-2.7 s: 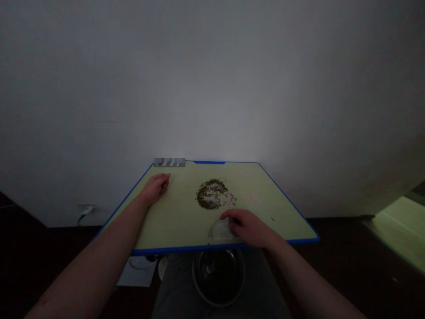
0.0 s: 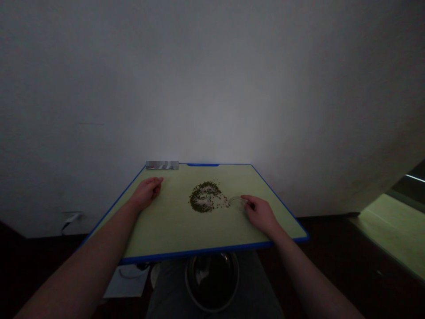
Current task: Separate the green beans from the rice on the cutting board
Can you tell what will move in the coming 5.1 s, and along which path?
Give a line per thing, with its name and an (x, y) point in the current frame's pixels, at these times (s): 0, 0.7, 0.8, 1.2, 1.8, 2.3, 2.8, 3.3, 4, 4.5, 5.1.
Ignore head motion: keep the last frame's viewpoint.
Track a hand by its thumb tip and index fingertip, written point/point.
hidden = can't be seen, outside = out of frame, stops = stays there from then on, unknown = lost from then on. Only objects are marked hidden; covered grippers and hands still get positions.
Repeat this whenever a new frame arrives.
clear plastic protractor: (237, 203) (240, 210) (240, 211) (246, 212) (237, 208) (230, 214) (233, 223) (237, 235) (230, 233) (226, 236) (234, 230)
small bunch of green mung beans: hidden (228, 210) (228, 210) (228, 210) (228, 210) (225, 220) (223, 236) (223, 236) (223, 236) (222, 240) hidden
right hand: (247, 205)/(241, 197) (251, 214)/(245, 205) (250, 213)/(244, 206) (253, 211)/(248, 204) (247, 209)/(240, 202) (242, 212)/(232, 206) (245, 222)/(236, 215) (249, 235)/(239, 226) (243, 230)/(233, 223) (239, 232)/(227, 225) (245, 227)/(236, 221)

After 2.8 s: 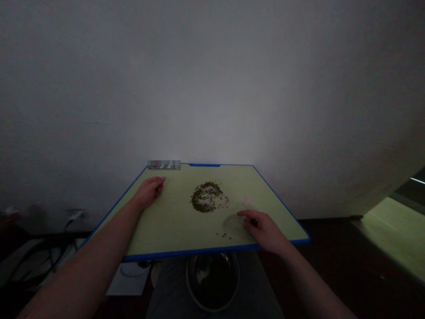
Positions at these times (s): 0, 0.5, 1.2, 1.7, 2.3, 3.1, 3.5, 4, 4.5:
clear plastic protractor: (234, 223) (238, 235) (231, 233) (227, 236) (235, 230) (231, 233) (239, 212) (240, 205) (238, 204)
right hand: (246, 222)/(236, 215) (249, 235)/(239, 226) (243, 230)/(234, 223) (239, 232)/(228, 225) (245, 227)/(237, 221) (243, 231)/(234, 224) (247, 215)/(241, 206) (247, 209)/(242, 200) (246, 207)/(241, 199)

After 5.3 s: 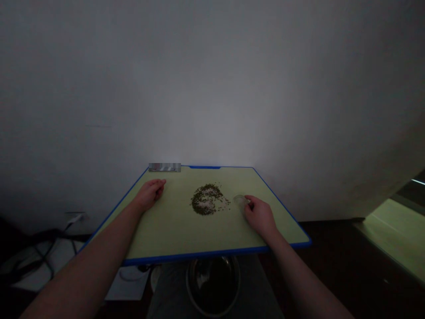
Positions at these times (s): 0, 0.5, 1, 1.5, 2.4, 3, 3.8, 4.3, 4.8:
clear plastic protractor: (240, 203) (237, 204) (242, 202) (236, 192) (241, 200) (245, 201) (238, 204) (235, 202) (246, 200)
right hand: (247, 205)/(243, 198) (246, 208)/(240, 200) (248, 205)/(245, 198) (244, 193)/(239, 188) (247, 202)/(244, 194) (250, 203)/(247, 197) (247, 207)/(242, 199) (244, 206)/(238, 198) (253, 202)/(250, 195)

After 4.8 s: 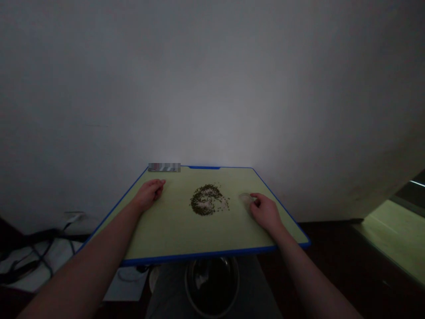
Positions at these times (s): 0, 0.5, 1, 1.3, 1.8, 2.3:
clear plastic protractor: (246, 200) (236, 199) (245, 198) (231, 195) (246, 191) (239, 193)
right hand: (253, 203)/(250, 195) (245, 202)/(240, 194) (251, 200)/(248, 193) (239, 197)/(234, 191) (252, 193)/(249, 186) (249, 192)/(242, 192)

